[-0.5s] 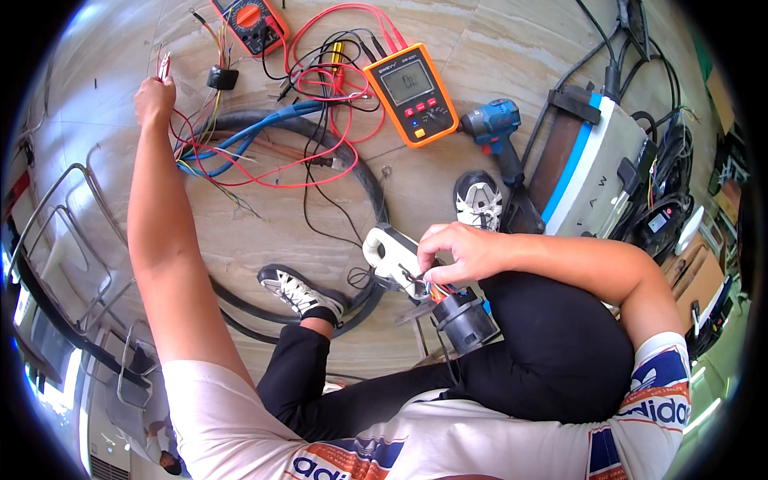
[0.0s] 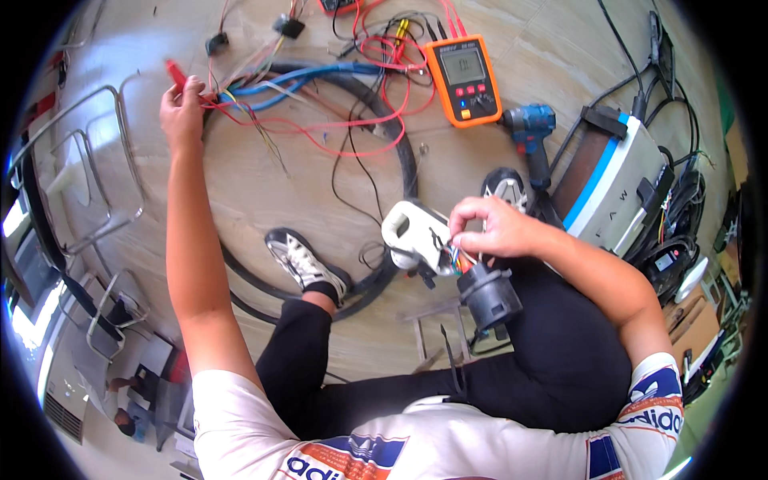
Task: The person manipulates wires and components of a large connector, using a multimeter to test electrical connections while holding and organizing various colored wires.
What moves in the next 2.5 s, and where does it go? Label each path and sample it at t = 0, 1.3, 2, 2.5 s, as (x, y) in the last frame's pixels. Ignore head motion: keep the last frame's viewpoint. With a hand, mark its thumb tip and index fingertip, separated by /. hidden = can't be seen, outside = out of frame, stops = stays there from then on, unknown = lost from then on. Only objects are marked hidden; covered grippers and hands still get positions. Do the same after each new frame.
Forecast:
white and black charging connector with colored wires: (456, 263) (472, 256) stops
red test lead with alligator clip: (178, 76) (275, 231) stops
left hand: (192, 77)/(189, 81) (437, 251)/(433, 246) (428, 247)/(432, 242) (432, 250)/(439, 239)
right hand: (459, 244)/(457, 237) (468, 211)/(464, 210) (474, 224)/(468, 218) (470, 220)/(469, 219)

